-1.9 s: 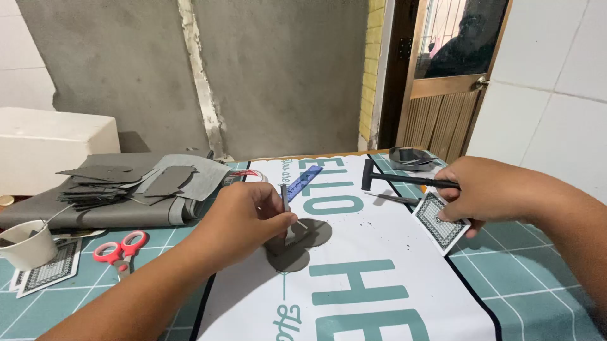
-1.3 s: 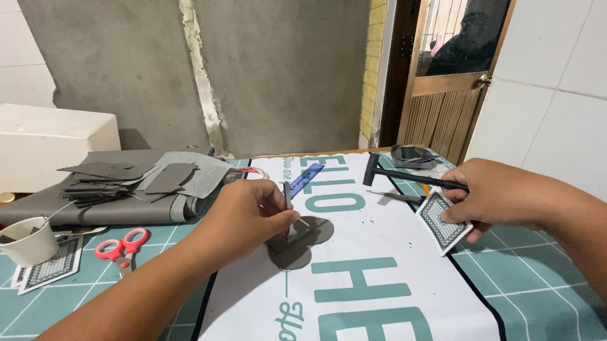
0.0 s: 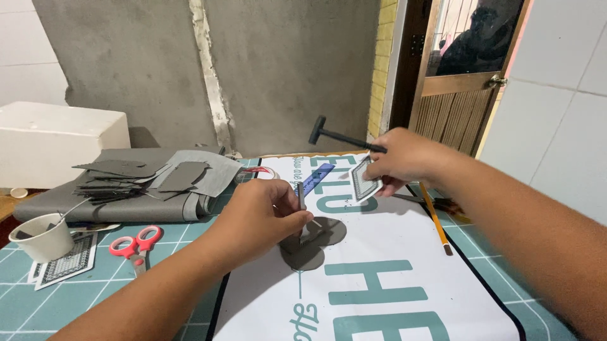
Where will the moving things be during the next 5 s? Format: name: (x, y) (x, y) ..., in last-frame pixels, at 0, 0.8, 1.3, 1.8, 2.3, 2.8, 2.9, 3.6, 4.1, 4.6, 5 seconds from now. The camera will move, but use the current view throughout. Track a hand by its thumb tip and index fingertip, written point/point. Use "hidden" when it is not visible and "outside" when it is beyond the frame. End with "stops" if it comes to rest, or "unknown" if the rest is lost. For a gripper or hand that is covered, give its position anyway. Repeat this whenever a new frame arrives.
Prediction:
small black hammer: (341, 137) (315, 152) (331, 129) (318, 167) (330, 146) (325, 168) (318, 170) (321, 179) (318, 158) (286, 173) (313, 171)
playing card with patterned back: (365, 179) (347, 195) (359, 148) (342, 173) (356, 164) (357, 172) (352, 176) (350, 175) (347, 173) (325, 199) (356, 196)
right hand: (367, 180)/(367, 176) (348, 188)/(358, 180) (364, 148)/(364, 140) (356, 172)/(359, 176) (372, 162)/(367, 162) (366, 168)/(366, 173) (360, 168)/(358, 174) (348, 176)/(344, 183) (359, 167)/(356, 172) (327, 195)/(331, 187) (351, 192)/(354, 184)

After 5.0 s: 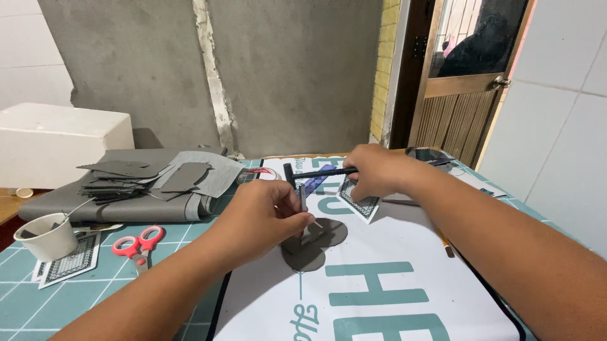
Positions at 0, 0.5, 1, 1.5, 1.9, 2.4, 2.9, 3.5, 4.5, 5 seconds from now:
small black hammer: (316, 173) (319, 191) (311, 177) (317, 191) (325, 187) (321, 187) (315, 189) (320, 204) (347, 157) (328, 160)
playing card with patterned back: (358, 199) (353, 228) (348, 212) (348, 226) (371, 211) (365, 214) (345, 230) (357, 237) (383, 190) (367, 194)
right hand: (354, 194)/(357, 186) (353, 207)/(351, 214) (339, 201)/(347, 199) (335, 214)/(345, 207) (366, 201)/(363, 184) (358, 202)/(359, 198) (330, 216)/(345, 204) (339, 223)/(356, 215) (373, 187)/(387, 171) (356, 194)/(367, 186)

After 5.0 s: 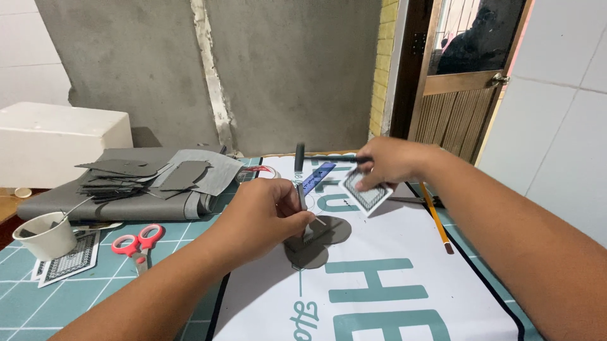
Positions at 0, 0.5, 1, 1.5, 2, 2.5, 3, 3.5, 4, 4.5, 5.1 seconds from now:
small black hammer: (327, 158) (316, 156) (303, 173) (301, 178) (308, 181) (313, 183) (317, 182) (314, 187) (314, 188) (320, 190) (324, 186)
playing card with patterned back: (366, 191) (354, 179) (340, 184) (336, 186) (335, 187) (336, 188) (342, 190) (337, 192) (336, 195) (345, 196) (353, 193)
right hand: (355, 192)/(366, 184) (355, 175)/(357, 177) (351, 178)/(354, 183) (350, 182)/(348, 187) (347, 183)/(344, 190) (353, 191)/(351, 188) (351, 181)/(351, 191) (345, 186)/(345, 197) (341, 187)/(344, 196) (356, 188)/(361, 196) (357, 183)/(366, 189)

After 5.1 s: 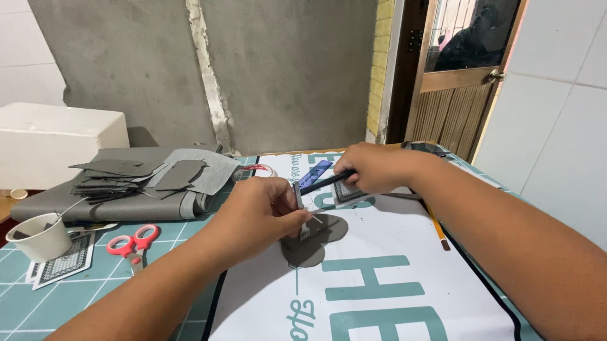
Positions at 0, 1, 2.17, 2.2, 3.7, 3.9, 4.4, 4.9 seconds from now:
small black hammer: (321, 184) (318, 181) (326, 132) (330, 128) (329, 108) (338, 176) hidden hidden
playing card with patterned back: (350, 190) (361, 194) (375, 173) (379, 172) (403, 208) stops
right hand: (354, 180)/(363, 187) (350, 196)/(355, 181) (363, 173)/(372, 162) (365, 172)/(377, 159) (421, 143)/(401, 177) (385, 197)/(409, 231) (434, 131)/(425, 139) (433, 143)/(421, 145)

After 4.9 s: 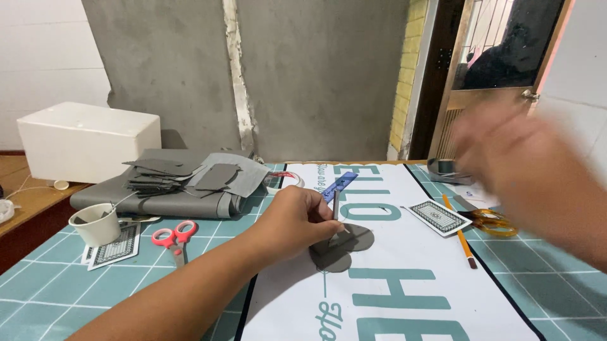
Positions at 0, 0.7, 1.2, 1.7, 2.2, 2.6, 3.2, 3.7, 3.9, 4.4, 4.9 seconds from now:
small black hammer: hidden hidden hidden hidden (485, 51) (351, 139) (349, 145) (346, 150) (366, 179) (360, 171) (356, 163)
right hand: (466, 160)/(454, 162) (490, 83)/(478, 126) (492, 90)/(478, 128) (486, 87)/(476, 132) (477, 88)/(465, 135) (473, 190)/(439, 194) (505, 47)/(492, 93) (435, 170)/(422, 208) (413, 199)/(435, 237) (444, 179)/(442, 226) (441, 176)/(444, 222)

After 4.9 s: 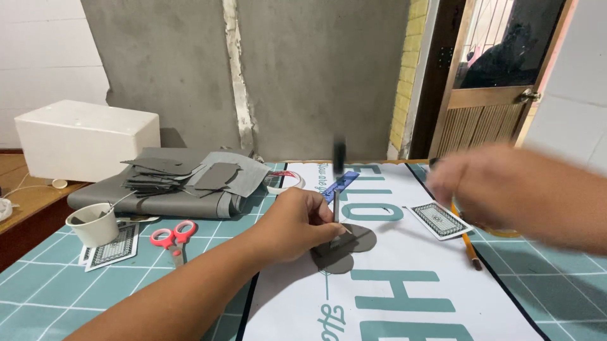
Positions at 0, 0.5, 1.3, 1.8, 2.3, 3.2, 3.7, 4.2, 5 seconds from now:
small black hammer: (360, 162) (357, 141) (440, 90) (532, 33) (452, 103) (370, 176) (381, 173) (371, 227) (362, 111)
right hand: (447, 175)/(448, 221) (442, 163)/(437, 195) (513, 64)/(491, 102) (513, 69)/(496, 112) (511, 83)/(490, 121) (424, 193)/(444, 233) (425, 187)/(441, 235) (415, 222)/(447, 253) (462, 155)/(440, 181)

